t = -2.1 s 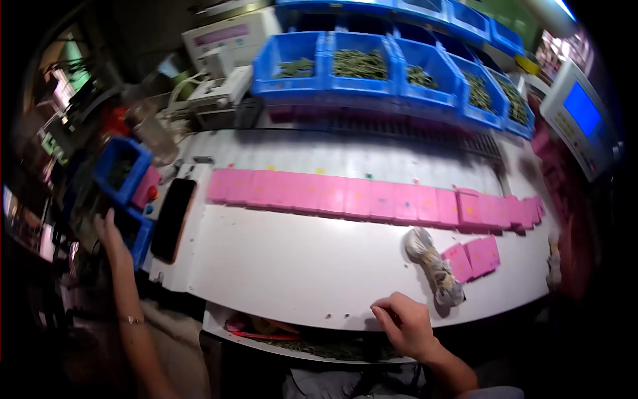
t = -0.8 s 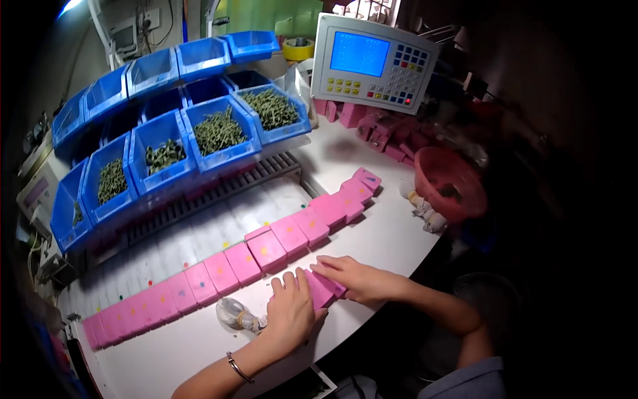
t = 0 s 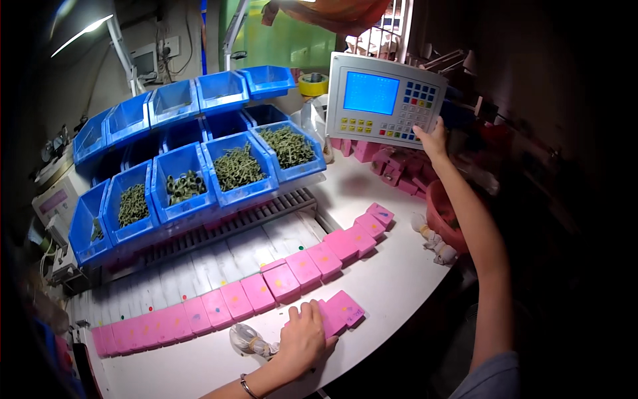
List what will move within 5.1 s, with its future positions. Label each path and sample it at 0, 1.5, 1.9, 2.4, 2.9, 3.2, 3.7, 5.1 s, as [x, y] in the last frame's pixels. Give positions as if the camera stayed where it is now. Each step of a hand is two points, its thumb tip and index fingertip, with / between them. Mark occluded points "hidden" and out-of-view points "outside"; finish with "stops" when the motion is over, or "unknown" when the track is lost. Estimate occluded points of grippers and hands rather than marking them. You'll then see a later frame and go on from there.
pink rubber mold with yellow and blue cavity: [257, 292] [241, 367] [223, 388] outside outside outside outside outside
green wax ring casting: hidden hidden [213, 376] [235, 394] [239, 395] [238, 396] [243, 398] [245, 398]
left hand: [335, 339]/[312, 304] [238, 366]/[253, 355] [188, 375]/[227, 363] [209, 380]/[250, 394] [211, 379]/outside [218, 380]/outside [218, 381]/outside outside/[234, 394]
right hand: [414, 125]/[428, 113] [245, 391]/[206, 361] outside [235, 380]/[230, 372] [238, 388]/[237, 381] [243, 391]/[243, 389] [249, 395]/[245, 392] [252, 398]/[242, 389]

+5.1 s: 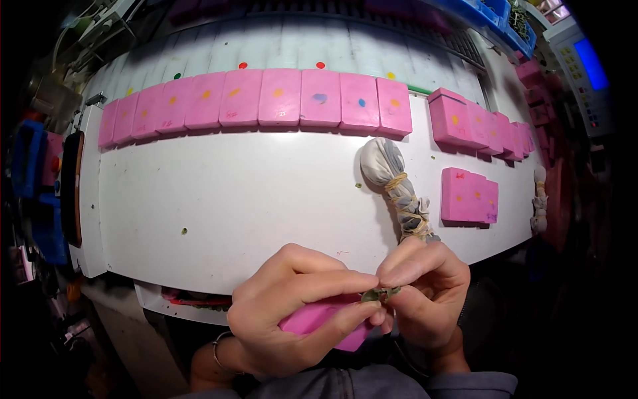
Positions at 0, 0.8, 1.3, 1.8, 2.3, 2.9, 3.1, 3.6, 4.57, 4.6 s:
pink rubber mold with yellow and blue cavity: [324, 321] [335, 319] [312, 328] [287, 322] [297, 331] [291, 337] [291, 341] [300, 348] [299, 339] [300, 338]
green wax ring casting: [379, 294] [351, 294] [332, 306] [324, 308] [337, 318] [333, 327] [336, 327] [343, 322] [350, 313] [351, 314]
left hand: [365, 305]/[360, 280] [365, 302]/[362, 281] [346, 308]/[337, 295] [316, 301]/[332, 291] [333, 313]/[332, 296] [328, 316]/[332, 302] [322, 320]/[330, 302] [334, 329]/[347, 307] [340, 322]/[338, 304] [339, 320]/[337, 303]
right hand: [390, 294]/[389, 275] [373, 296]/[384, 278] [358, 300]/[364, 286] [352, 294]/[347, 288] [353, 315]/[356, 305] [344, 321]/[358, 310] [342, 326]/[355, 318] [352, 331]/[360, 327] stops

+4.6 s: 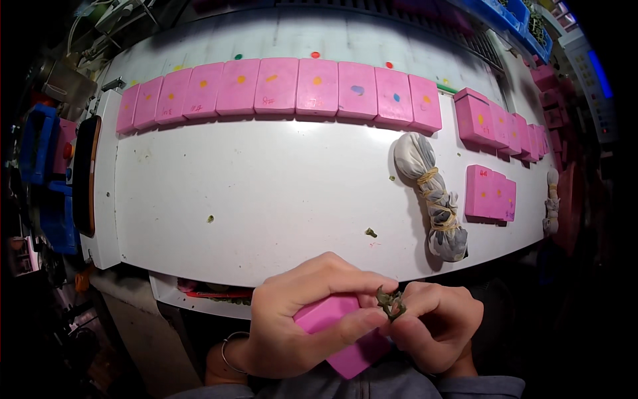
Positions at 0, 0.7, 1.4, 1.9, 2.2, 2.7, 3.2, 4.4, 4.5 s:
pink rubber mold with yellow and blue cavity: [341, 329] [337, 345] [325, 282] [312, 281] [384, 276] [346, 253] [334, 225] [346, 252] [350, 254]
tied cloth powder pouch: [433, 196] [433, 196] [433, 196] [433, 196] [433, 196] [420, 201] [390, 211] [397, 228] [399, 230]
green wax ring casting: [391, 303] [383, 318] [361, 34] hidden hidden hidden hidden hidden hidden
left hand: [383, 309]/[378, 293] [377, 310]/[382, 298] [249, 212]/[335, 204] [222, 182]/[325, 165] [362, 365]/[376, 192] [292, 203]/[357, 195] [299, 184]/[340, 175] [327, 183]/[381, 232] [342, 190]/[384, 235]
right hand: [392, 320]/[395, 318] [368, 336]/[392, 331] [375, 56]/[415, 85] [315, 280]/[310, 243] [380, 190]/[343, 254] [426, 234]/[430, 168] [410, 271]/[402, 213] [426, 276]/[411, 215] [428, 275]/[415, 219]

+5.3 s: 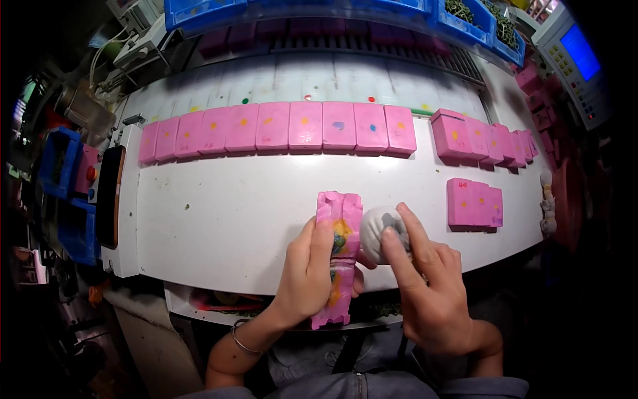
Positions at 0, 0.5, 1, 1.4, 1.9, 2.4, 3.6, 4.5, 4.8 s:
pink rubber mold with yellow and blue cavity: [338, 259] [329, 217] [319, 222] [345, 244] [360, 242] [151, 84] hidden hidden hidden
pink rubber mold with purple writing: [495, 207] [495, 207] [495, 207] [495, 207] [495, 207] [490, 209] [348, 237] [359, 275] [357, 274]
tied cloth powder pouch: [385, 239] [345, 252] [373, 241] [383, 211] stops
green wax ring casting: hidden hidden hidden hidden hidden hidden [338, 207] [377, 256] [377, 259]
left hand: [328, 222]/[351, 228] [304, 196]/[342, 196] [298, 193]/[318, 175] [293, 221]/[349, 193] [378, 256]/[373, 203] [156, 82]/[161, 88] [309, 197]/[364, 212] [346, 238]/[370, 276] [340, 229]/[376, 281]
right hand: [405, 286]/[387, 235] [370, 291]/[343, 254] [393, 283]/[365, 236] [372, 258]/[367, 201] [373, 252]/[377, 226] [485, 245]/[490, 193] [355, 315]/[362, 297] [378, 259]/[382, 253] [376, 267]/[383, 255]

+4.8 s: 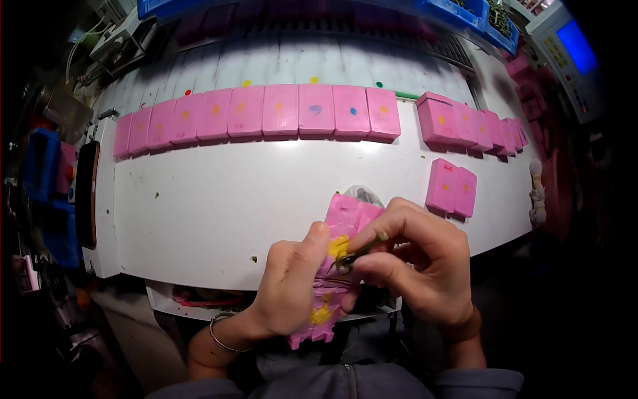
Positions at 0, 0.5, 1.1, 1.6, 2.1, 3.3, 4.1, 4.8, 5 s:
pink rubber mold with purple writing: [334, 273] [327, 269] [324, 297] [334, 296] [334, 303] [288, 293] [305, 245] [304, 236] [306, 223]
tied cloth powder pouch: [367, 199] [367, 199] [367, 199] [367, 199] [367, 199] hidden [373, 217] [340, 219] [340, 221]
green wax ring casting: [357, 254] [364, 260] [378, 277] [381, 278] [354, 282] hidden hidden hidden hidden
left hand: [316, 222]/[357, 277] [321, 213]/[368, 267] [360, 288]/[359, 264] [369, 282]/[374, 251] [362, 288]/[362, 273] [226, 211]/[308, 177] [275, 199]/[310, 196] [295, 194]/[310, 176] [296, 188]/[320, 176]
right hand: [357, 263]/[364, 250] [366, 267]/[369, 259] [383, 274]/[395, 263] [384, 279]/[400, 273] [383, 282]/[392, 274] [310, 242]/[305, 227] [397, 262]/[387, 216] [378, 273]/[342, 223] [373, 273]/[342, 229]

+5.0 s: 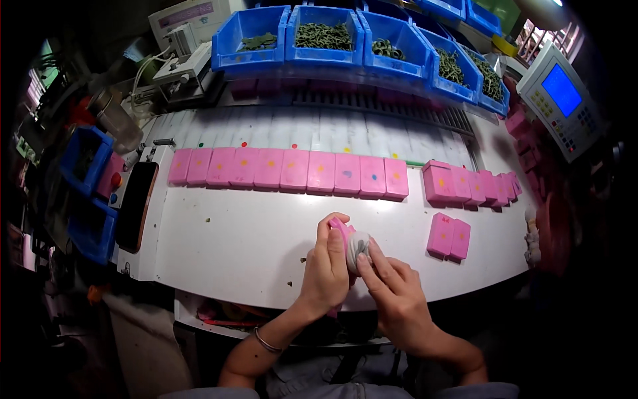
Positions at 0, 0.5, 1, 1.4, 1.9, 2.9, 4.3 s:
pink rubber mold with purple writing: [341, 249] [340, 254] [345, 245] [337, 245] [354, 260] [192, 109] hidden
pink rubber mold with yellow dot: [460, 239] [460, 239] [460, 239] [460, 239] [460, 239] [468, 240] [363, 283]
tied cloth powder pouch: [361, 255] [371, 262] [352, 273] [377, 241] [378, 227] stops
left hand: [332, 228]/[348, 223] [324, 223]/[336, 204] [332, 231]/[338, 211] [310, 228]/[340, 231] [361, 256]/[368, 228] [195, 112]/[183, 111] [348, 246]/[375, 278]
right hand: [383, 298]/[363, 259] [385, 301]/[368, 261] [370, 311]/[346, 278] [374, 290]/[374, 242] [358, 266]/[374, 229] [469, 265]/[481, 218] [378, 263]/[380, 248]

